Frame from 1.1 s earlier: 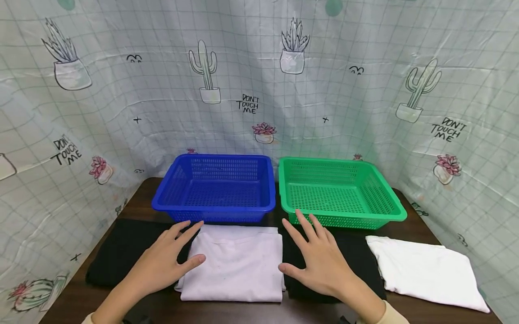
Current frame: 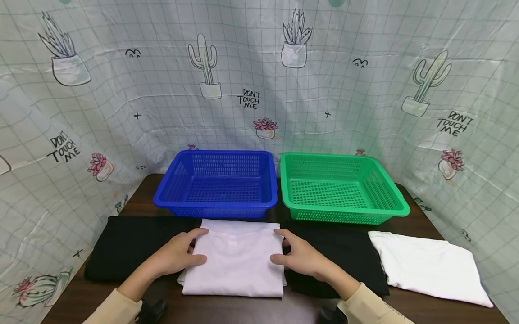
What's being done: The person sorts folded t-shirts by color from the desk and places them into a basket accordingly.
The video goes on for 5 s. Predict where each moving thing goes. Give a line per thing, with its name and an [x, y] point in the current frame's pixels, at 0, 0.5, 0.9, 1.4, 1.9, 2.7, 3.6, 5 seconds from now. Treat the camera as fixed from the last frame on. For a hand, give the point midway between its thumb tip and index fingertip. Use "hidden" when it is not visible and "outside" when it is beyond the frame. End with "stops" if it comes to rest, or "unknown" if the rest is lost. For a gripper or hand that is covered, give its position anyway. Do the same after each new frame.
pale lavender folded t-shirt: [235, 258] [237, 260] [237, 260] [231, 240] [221, 180] [220, 180] [219, 186] [220, 188]
left hand: [212, 243] [214, 241] [215, 238] [203, 209] [191, 155] [201, 165] [205, 178] [301, 189]
right hand: [275, 243] [267, 241] [266, 241] [269, 216] [258, 162] [248, 167] [244, 182] [377, 194]

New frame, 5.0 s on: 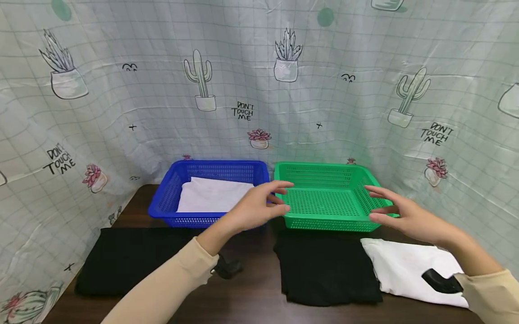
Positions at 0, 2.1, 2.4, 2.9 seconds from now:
white folded t-shirt: [416, 271] [416, 269] [422, 259] [353, 212]
right hand: [367, 200] [428, 248] [432, 239] [388, 203]

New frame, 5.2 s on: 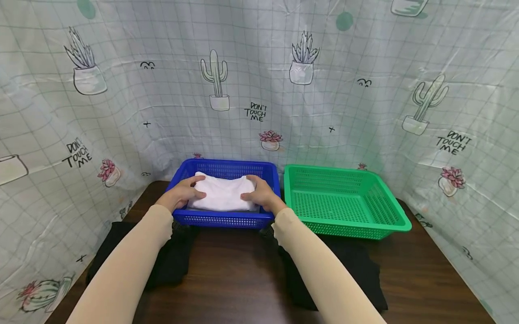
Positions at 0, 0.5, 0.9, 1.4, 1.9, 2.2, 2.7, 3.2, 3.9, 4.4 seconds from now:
left hand: [208, 185] [210, 192] [211, 194] [220, 182] [252, 193] [266, 212] [288, 247] [298, 253] [305, 258] [311, 248]
right hand: [246, 185] [243, 194] [242, 196] [256, 181] [319, 196] [359, 219] [376, 249] [367, 258] [356, 262] [367, 251]

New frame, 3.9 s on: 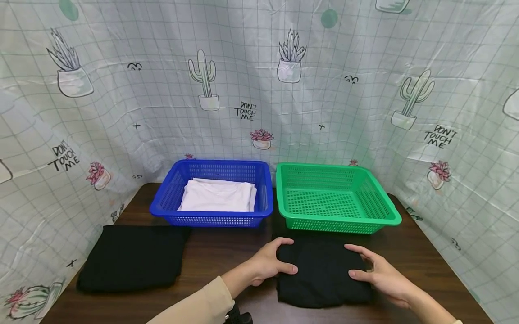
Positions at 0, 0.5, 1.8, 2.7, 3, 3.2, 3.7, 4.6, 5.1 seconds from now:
black folded t-shirt: [324, 271] [330, 266] [330, 192] [331, 202] [332, 203] [332, 203] [327, 204] stops
left hand: [297, 255] [301, 245] [310, 183] [310, 196] [309, 198] [310, 199] [311, 191] [206, 180] [138, 214]
right hand: [348, 257] [357, 245] [353, 185] [349, 198] [346, 200] [346, 201] [344, 195] [307, 187] [253, 224]

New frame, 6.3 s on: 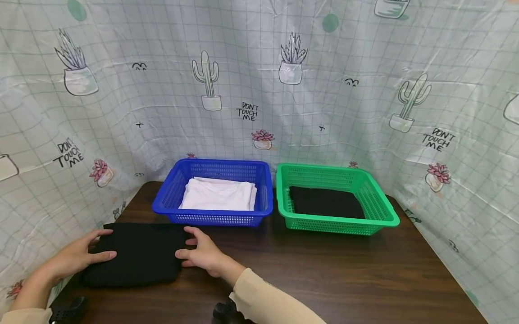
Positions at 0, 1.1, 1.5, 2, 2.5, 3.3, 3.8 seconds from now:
black folded t-shirt: [137, 255] [153, 264] [189, 263] [265, 237] [319, 195] [332, 197] [331, 201]
left hand: [119, 237] [143, 248] [173, 241] [244, 217] [297, 181] [315, 182] [312, 188]
right hand: [183, 239] [189, 245] [223, 242] [293, 220] [344, 185] [352, 186] [348, 192]

